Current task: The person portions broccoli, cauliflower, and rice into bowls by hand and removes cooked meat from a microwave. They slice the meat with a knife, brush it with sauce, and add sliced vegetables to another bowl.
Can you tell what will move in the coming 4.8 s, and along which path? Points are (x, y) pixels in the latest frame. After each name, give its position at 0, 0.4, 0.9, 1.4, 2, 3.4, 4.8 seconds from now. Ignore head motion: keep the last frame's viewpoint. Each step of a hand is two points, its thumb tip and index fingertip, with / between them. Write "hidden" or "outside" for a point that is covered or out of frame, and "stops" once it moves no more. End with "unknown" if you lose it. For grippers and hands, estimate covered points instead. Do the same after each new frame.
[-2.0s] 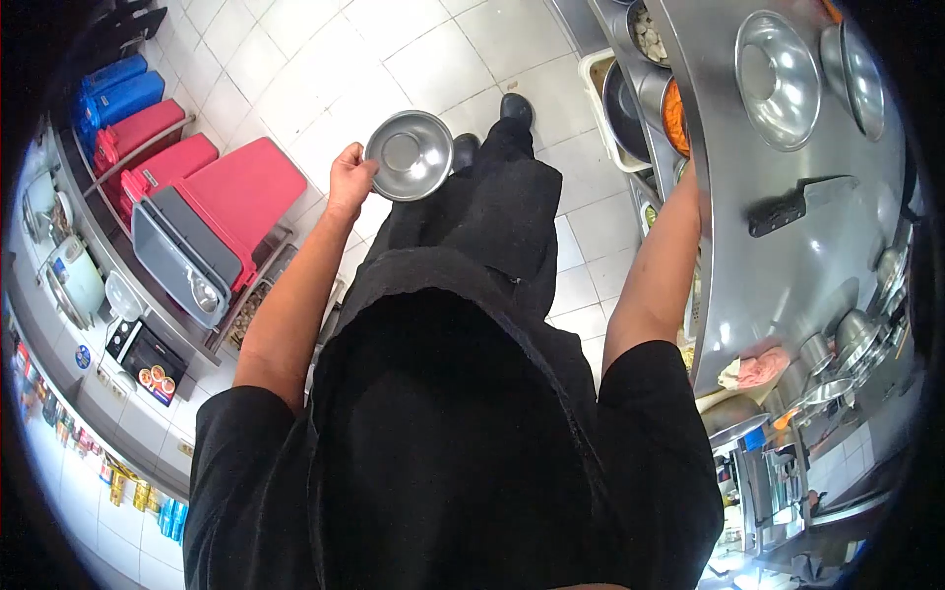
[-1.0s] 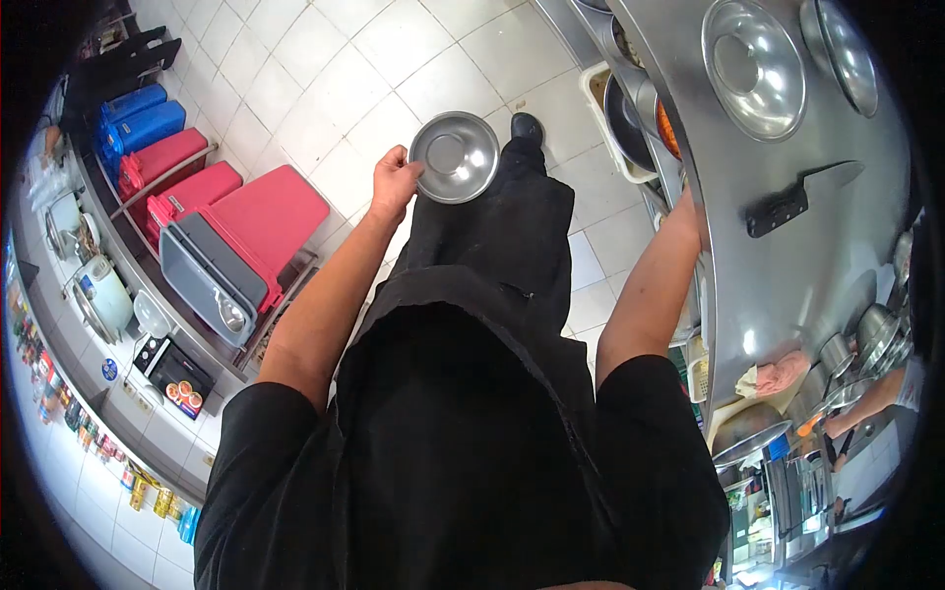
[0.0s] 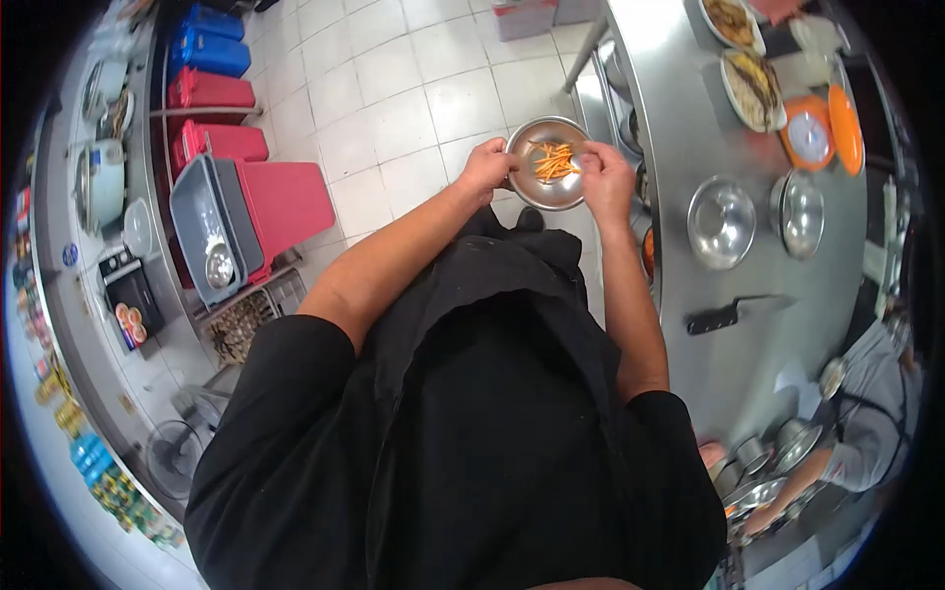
small steel mixing bowl: (551, 162) (505, 82) outside outside outside outside outside
bunch of carrot strips: (552, 161) (506, 88) outside outside outside outside outside
left hand: (519, 163)/(510, 159) (476, 89)/(474, 83) outside outside outside outside outside
right hand: (591, 155)/(589, 144) (501, 49)/(509, 45) outside outside unknown

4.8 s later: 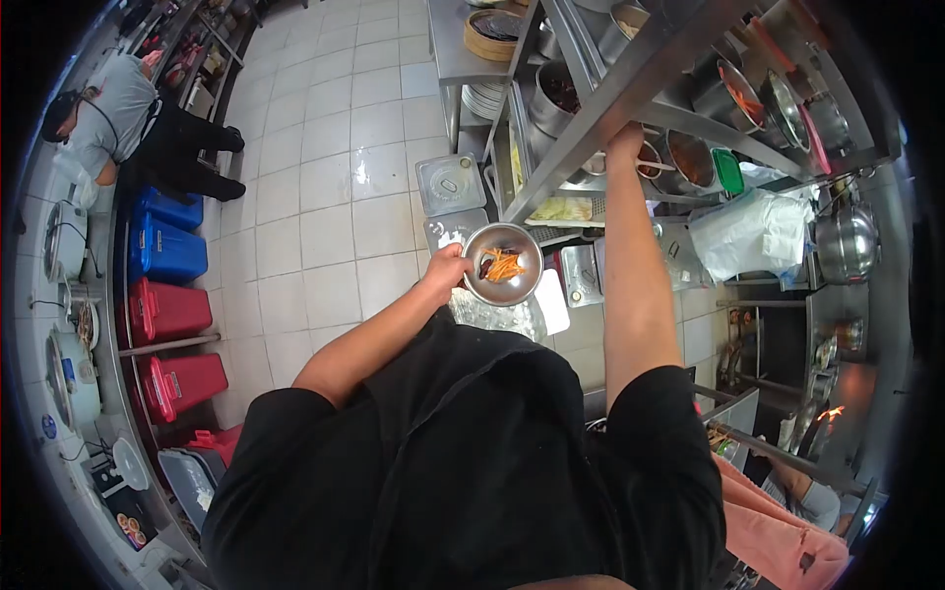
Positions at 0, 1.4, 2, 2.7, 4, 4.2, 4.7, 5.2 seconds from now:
small steel mixing bowl: (502, 264) (494, 276) (506, 273) (540, 249) (522, 256) (526, 257) (555, 239) (550, 250)
bunch of carrot strips: (503, 265) (497, 279) (508, 277) (542, 255) (524, 264) (530, 264) (555, 249) (546, 257)
dark mushroom strips: (486, 267) (481, 277) (490, 273) hidden (505, 259) (511, 260) (534, 242) (528, 254)
pale shredded strips: hidden hidden (719, 22) hidden (525, 250) (528, 252) (550, 236) (543, 246)
bunch of red pepper strips: hidden hidden hidden hidden (748, 99) (770, 86) (578, 231) (564, 246)
left hand: (474, 267)/(466, 263) (464, 273)/(459, 270) (474, 271)/(472, 265) (510, 248)/(505, 243) (492, 257)/(487, 250) (497, 256)/(493, 249) (521, 240)/(517, 231) (519, 248)/(515, 239)
right hand: (624, 120)/(620, 116) (696, 32)/(693, 32) (731, 27)/(727, 23) (583, 237)/(574, 228) (752, 90)/(751, 85) (774, 80)/(774, 77) (601, 210)/(597, 201) (723, 170)/(722, 167)

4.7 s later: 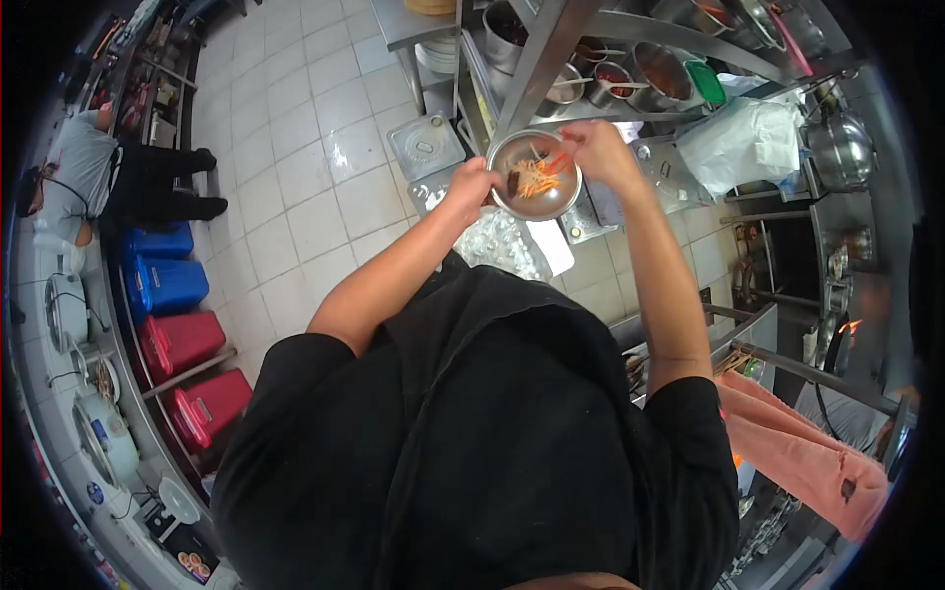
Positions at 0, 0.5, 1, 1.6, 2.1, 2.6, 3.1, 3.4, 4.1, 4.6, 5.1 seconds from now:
small steel mixing bowl: (534, 174) (532, 187) (516, 193) (486, 201) (491, 207) (488, 211) (499, 212) (502, 212) (509, 207) (547, 176) (564, 189)
bunch of carrot strips: (537, 184) (530, 195) (515, 204) (485, 210) (490, 214) (488, 218) (499, 219) (501, 219) (510, 214) (547, 185) hidden
dark mushroom strips: (514, 181) (511, 195) (497, 204) (468, 214) (473, 218) (469, 222) (480, 222) (483, 222) (491, 214) (525, 183) hidden
pale shredded strips: (529, 173) (524, 185) (509, 191) hidden hidden hidden hidden hidden hidden hidden hidden
bunch of red pepper strips: (555, 161) (546, 180) (528, 188) (497, 195) (502, 202) (498, 205) (510, 206) (512, 207) (519, 202) (554, 166) (577, 179)
bunch of green pepper strips: hidden hidden hidden hidden hidden hidden (734, 4) (739, 8) (750, 15) (581, 148) (565, 192)
left hand: (500, 182)/(494, 174) (500, 191)/(494, 183) (485, 200)/(477, 193) (457, 211)/(453, 200) (463, 214)/(459, 204) (460, 219)/(455, 212) (470, 219)/(465, 212) (473, 220)/(469, 212) (480, 212)/(478, 204) (514, 179)/(510, 173) (530, 190)/(531, 181)
right hand: (574, 135)/(569, 127) (695, 73)/(693, 71) (761, 30)/(769, 33) (775, 39)/(780, 43) (742, 8)/(747, 7) (717, 16)/(715, 15) (727, 12)/(726, 11) (737, 4)/(740, 5) outside/(760, 1) (583, 147)/(589, 145) (700, 66)/(698, 67)

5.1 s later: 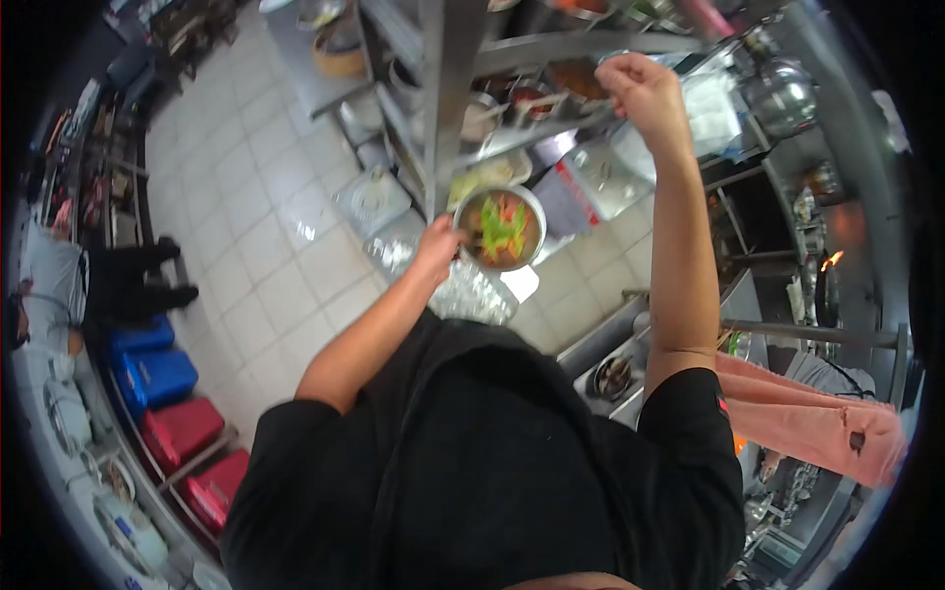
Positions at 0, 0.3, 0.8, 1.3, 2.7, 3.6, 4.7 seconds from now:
small steel mixing bowl: (499, 227) (493, 232) (464, 234) (527, 229) (572, 490) (648, 573) (678, 558)
bunch of red pepper strips: (509, 214) (500, 216) (472, 219) (535, 214) hidden hidden hidden
bunch of green pepper strips: (501, 230) (491, 231) (462, 236) (528, 231) (574, 490) (648, 574) (678, 558)
small pinch of green pepper strips: hidden hidden outside (576, 181) hidden hidden hidden
left hand: (466, 237)/(465, 228) (460, 240)/(454, 235) (435, 247)/(430, 240) (497, 240)/(494, 231) (551, 488)/(560, 480) (646, 565)/(651, 562) (675, 559)/(681, 553)
right hand: (600, 71)/(599, 73) outside outside (586, 185)/(584, 185) (545, 539)/(561, 531) outside (682, 570)/(687, 567)

